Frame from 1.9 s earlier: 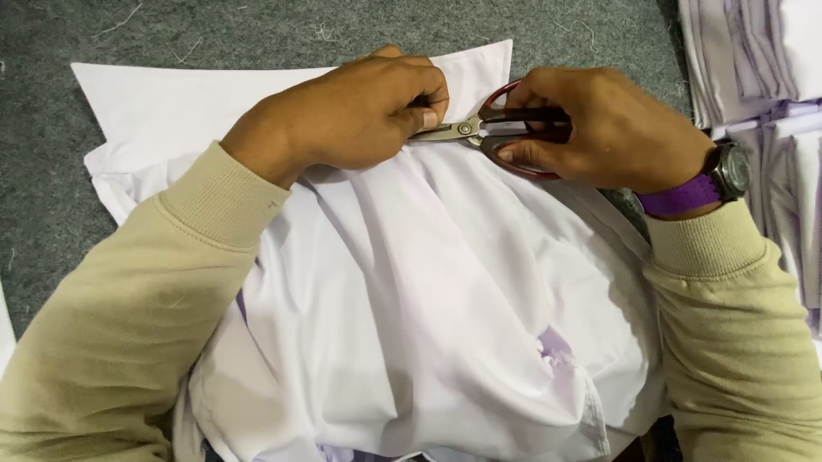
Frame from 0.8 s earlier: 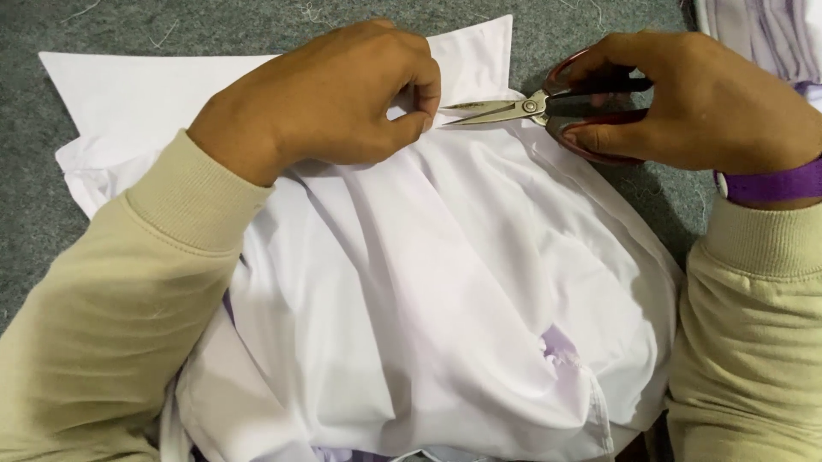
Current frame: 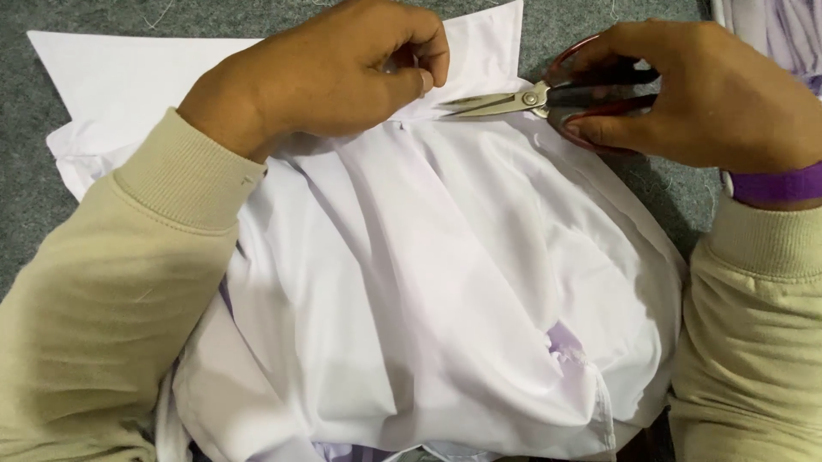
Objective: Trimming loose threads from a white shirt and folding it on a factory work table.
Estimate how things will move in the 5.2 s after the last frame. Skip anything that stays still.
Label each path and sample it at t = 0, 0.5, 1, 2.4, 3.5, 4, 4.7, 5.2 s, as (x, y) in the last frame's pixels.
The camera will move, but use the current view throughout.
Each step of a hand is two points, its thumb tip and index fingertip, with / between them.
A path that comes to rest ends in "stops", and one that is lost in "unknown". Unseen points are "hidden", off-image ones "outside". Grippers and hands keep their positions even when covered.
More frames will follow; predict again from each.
red-handled scissors: (555, 98) (569, 84) (569, 83) (570, 87) (525, 109) (564, 89) (557, 95) (543, 99)
left hand: (417, 76)/(434, 92) outside/(365, 16) (452, 106)/(448, 86) (419, 129)/(422, 121) (419, 96)/(427, 109) (417, 114)/(430, 104) (424, 99)/(432, 111) (430, 95)/(427, 109)
right hand: (576, 130)/(565, 71) (583, 118)/(578, 59) (582, 115)/(574, 66) (585, 119)/(580, 72) (548, 143)/(541, 83) (591, 119)/(579, 62) (582, 121)/(583, 65) (563, 129)/(555, 75)

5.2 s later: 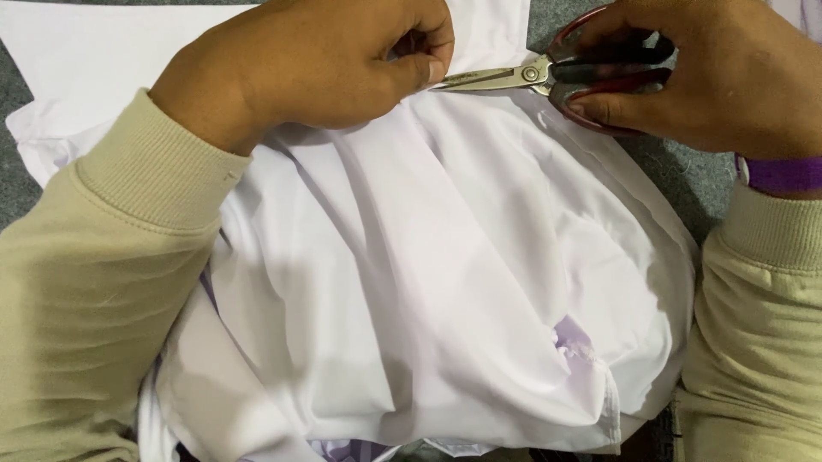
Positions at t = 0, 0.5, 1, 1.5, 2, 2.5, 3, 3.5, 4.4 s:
red-handled scissors: (554, 73) (522, 83) (510, 86) (503, 86) (499, 87) (552, 49) (589, 29) outside outside
left hand: (430, 68)/(427, 85) (419, 67)/(420, 93) (407, 69)/(411, 95) (407, 67)/(412, 98) (408, 62)/(408, 95) outside/(396, 35) (425, 52)/(442, 66) (394, 133)/(421, 72) (379, 140)/(437, 55)
right hand: (575, 107)/(567, 46) (547, 127)/(543, 49) (536, 127)/(534, 55) (528, 127)/(525, 56) (524, 127)/(523, 55) (576, 90)/(565, 27) unknown

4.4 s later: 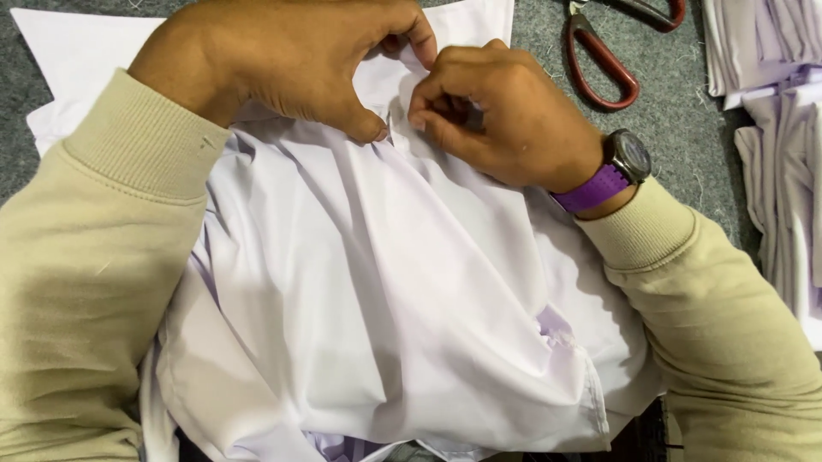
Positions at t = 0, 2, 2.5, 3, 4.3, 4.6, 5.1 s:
left hand: (378, 141)/(432, 65) outside/(390, 1) (406, 39)/(407, 27) (405, 41)/outside (422, 39)/outside (431, 39)/(426, 18) (455, 41)/(453, 35)

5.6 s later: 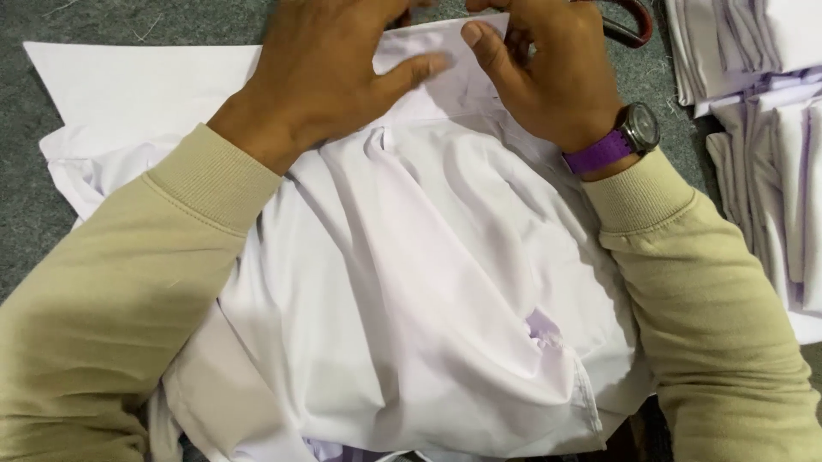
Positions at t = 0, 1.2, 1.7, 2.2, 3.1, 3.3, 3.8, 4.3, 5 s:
white collared shirt: (398, 254) (398, 255) (392, 249) (382, 252) (355, 268) (351, 275) (349, 275) (335, 282) (345, 282)
left hand: (444, 59)/(414, 20) (423, 81)/(365, 34) (343, 104)/(275, 41) unknown
right hand: (469, 20)/(476, 17) (467, 84)/(463, 57) (489, 60)/(509, 43) (494, 34)/(477, 10) (420, 112)/(438, 106) (435, 101)/(458, 105) (438, 102)/(495, 106) (429, 105)/(482, 40) (453, 81)/(467, 71)

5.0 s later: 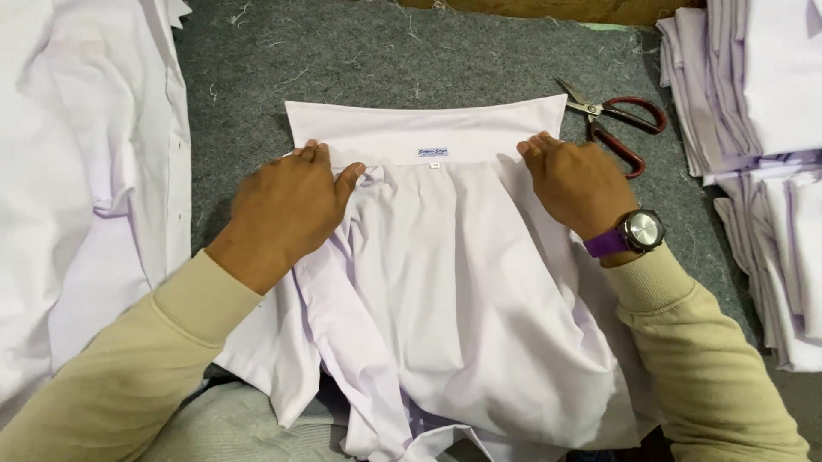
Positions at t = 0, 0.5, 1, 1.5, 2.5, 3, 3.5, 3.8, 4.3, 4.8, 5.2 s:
left hand: (358, 169)/(319, 153) (330, 162)/(288, 135) (299, 151)/(292, 135) (292, 141)/(268, 103) (291, 141)/(279, 108) (288, 135)/(288, 126) (305, 148)/(287, 137) (305, 148)/(284, 137) (381, 191)/(370, 140) (441, 216)/(414, 152) (424, 210)/(384, 148)
right hand: (522, 148)/(528, 143) (526, 153)/(540, 130) (572, 103)/(574, 93) (562, 134)/(584, 110) (569, 142)/(570, 115) (567, 133)/(570, 126) (534, 139)/(554, 125) (531, 133)/(551, 133) (442, 183)/(442, 142) (438, 184)/(447, 143) (489, 164)/(493, 140)

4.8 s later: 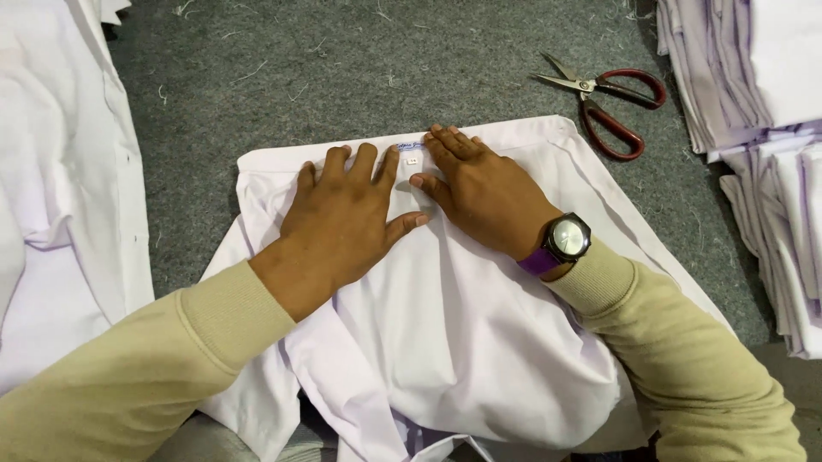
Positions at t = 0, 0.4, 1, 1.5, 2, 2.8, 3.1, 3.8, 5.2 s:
white collared shirt: (424, 277) (428, 271) (430, 270) (422, 277) (423, 282) (418, 288) (424, 287) (427, 291) (412, 301)
left hand: (425, 217)/(392, 149) (406, 212)/(359, 147) (357, 214)/(275, 155) (259, 157)/(251, 133) (262, 175)/(257, 168) (270, 210)/(284, 182) (367, 183)/(376, 114) (379, 216)/(400, 177) (284, 174)/(285, 167)
right hand: (420, 182)/(428, 136) (475, 157)/(478, 129) (522, 142)/(535, 126) (524, 132)/(533, 131) (543, 145)/(546, 127) (530, 175)/(527, 138) (430, 184)/(416, 123) (447, 196)/(448, 178) (524, 175)/(520, 161)

